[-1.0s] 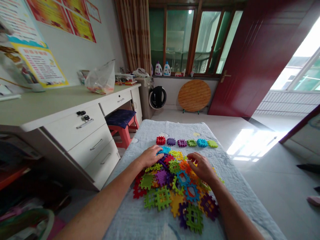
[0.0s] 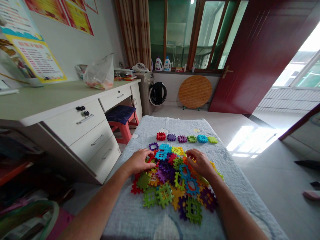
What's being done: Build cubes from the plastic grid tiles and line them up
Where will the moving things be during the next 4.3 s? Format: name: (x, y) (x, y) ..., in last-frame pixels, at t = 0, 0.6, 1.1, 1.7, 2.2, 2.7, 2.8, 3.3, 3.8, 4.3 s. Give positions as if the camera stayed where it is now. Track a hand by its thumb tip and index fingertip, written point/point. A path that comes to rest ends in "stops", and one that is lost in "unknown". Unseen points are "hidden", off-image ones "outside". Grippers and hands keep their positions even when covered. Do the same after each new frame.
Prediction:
red tile with oval opening: (150, 159) (143, 148) (141, 155) (137, 145) (141, 154) (139, 154) stops
left hand: (154, 165)/(155, 157) (142, 147)/(141, 146) (141, 150)/(141, 149) (137, 145)/(138, 143) (143, 157)/(140, 152) (141, 160)/(140, 151) (141, 160)/(139, 150) (140, 157)/(137, 151) (140, 160)/(138, 153) (139, 160)/(137, 157)

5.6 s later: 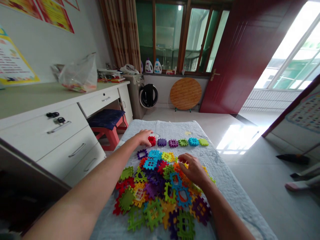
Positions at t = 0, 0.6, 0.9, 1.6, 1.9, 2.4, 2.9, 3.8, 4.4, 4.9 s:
dark purple tile with oval opening: (142, 154) hidden hidden (139, 156) (150, 161) (172, 159) (181, 163) (171, 168) (168, 165) (162, 163)
dark purple grid tile: hidden hidden hidden (152, 181) (152, 181) (160, 179) (168, 178) (167, 171) (161, 169) (159, 166)
left hand: (150, 145)/(153, 135) (155, 162)/(156, 158) (144, 159)/(150, 154) (137, 158)/(141, 157) (154, 165)/(154, 164) (162, 187)/(157, 186) (161, 180)/(165, 180) (165, 172)/(170, 173) (165, 170)/(168, 169) (168, 173)/(164, 157)
right hand: (181, 164)/(178, 162) (177, 170)/(175, 162) (179, 169)/(175, 163) (179, 168)/(175, 162) (175, 168)/(171, 162) (177, 162)/(178, 162) (178, 164)/(180, 163) (176, 175)/(165, 164) (169, 172)/(162, 164) (166, 172)/(162, 155)

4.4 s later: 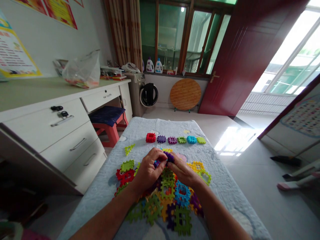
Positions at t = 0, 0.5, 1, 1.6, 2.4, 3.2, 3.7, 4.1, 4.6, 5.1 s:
dark purple tile with oval opening: (167, 157) (162, 155) (165, 156) (161, 156) (161, 137) stops
dark purple grid tile: (162, 161) (159, 158) (162, 158) (161, 158) (160, 139) hidden hidden hidden hidden hidden
lime green triangular tile: (129, 149) (129, 149) (129, 149) (129, 149) (128, 147) (137, 156) stops
light blue grid tile: (157, 152) (157, 152) (157, 152) (157, 152) (157, 152) (156, 152) (158, 148) (167, 141) (176, 149) (186, 155)
light blue grid tile: hidden hidden hidden hidden hidden hidden (155, 152) (162, 148) (172, 151) (171, 148)
left hand: (165, 161)/(167, 161) (167, 164)/(164, 151) (163, 161)/(161, 149) (160, 157)/(159, 151) (128, 146)/(128, 143) (136, 152)/(138, 151) stops
right hand: (168, 164)/(162, 157) (165, 164)/(162, 148) (164, 165)/(163, 150) (163, 165)/(159, 151) (161, 143)/(162, 136) (155, 157)/(155, 148) (158, 155)/(155, 146) (167, 144)/(166, 142) (178, 150)/(176, 149) (186, 158)/(184, 154)

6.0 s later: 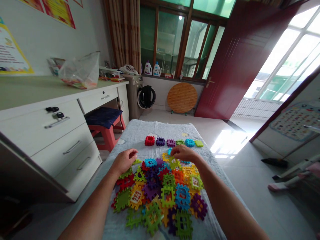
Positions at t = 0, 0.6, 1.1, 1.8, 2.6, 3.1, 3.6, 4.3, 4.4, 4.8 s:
light blue grid tile: (185, 159) (185, 159) (185, 159) (185, 159) (185, 159) (185, 159) (186, 158) (185, 156) (188, 148) (189, 141)
light blue grid tile: (170, 152) (170, 152) (170, 152) (170, 152) (173, 152) (188, 144) (190, 142) (190, 142) (190, 142) hidden
right hand: (176, 154)/(172, 156) (171, 146)/(168, 138) (172, 146)/(167, 140) (172, 147)/(167, 137) (176, 154)/(173, 150) (193, 149)/(189, 147) (191, 160)/(189, 152) (187, 162)/(186, 153) (189, 154)/(188, 145) (192, 145)/(190, 138)

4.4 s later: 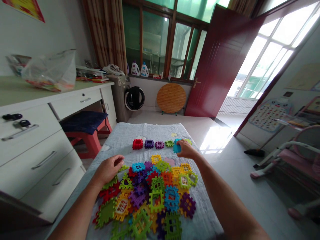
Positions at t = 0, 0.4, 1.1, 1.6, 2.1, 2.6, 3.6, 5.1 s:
light blue grid tile: (177, 148) (178, 141) (177, 142) (179, 141) stops
yellow window tile: hidden hidden hidden (185, 168) (184, 165) (180, 160) (179, 160) (166, 160)
left hand: (124, 162)/(124, 161) (124, 162)/(125, 160) (124, 162)/(125, 160) (124, 163)/(124, 161) (124, 164)/(124, 161) (124, 164)/(124, 161) (125, 163)/(125, 161) (162, 168)/(165, 155)
right hand: (178, 154)/(177, 145) (181, 145)/(179, 137) (180, 148)/(175, 140) (184, 155)/(182, 151) (187, 162)/(184, 160) (182, 164)/(179, 162) (183, 165)/(181, 162) (169, 165)/(168, 152)

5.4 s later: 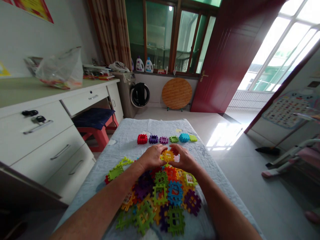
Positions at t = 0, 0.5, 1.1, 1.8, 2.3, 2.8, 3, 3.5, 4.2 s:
yellow window tile: (167, 156) (128, 144) (132, 141) stops
left hand: (167, 163)/(169, 153) (127, 149)/(129, 141) (128, 146)/(131, 138) (129, 145)/(132, 141) (129, 145)/(133, 141) (128, 146)/(130, 135) (126, 151)/(126, 139) (124, 152)/(124, 149) (126, 156)/(125, 153)
right hand: (170, 163)/(170, 147) (184, 150)/(184, 142) (185, 151)/(184, 145) (184, 152)/(184, 145) (191, 147)/(191, 143) (192, 148)/(192, 144) (192, 148)/(192, 144) (191, 149)/(191, 145) (184, 156)/(180, 155)

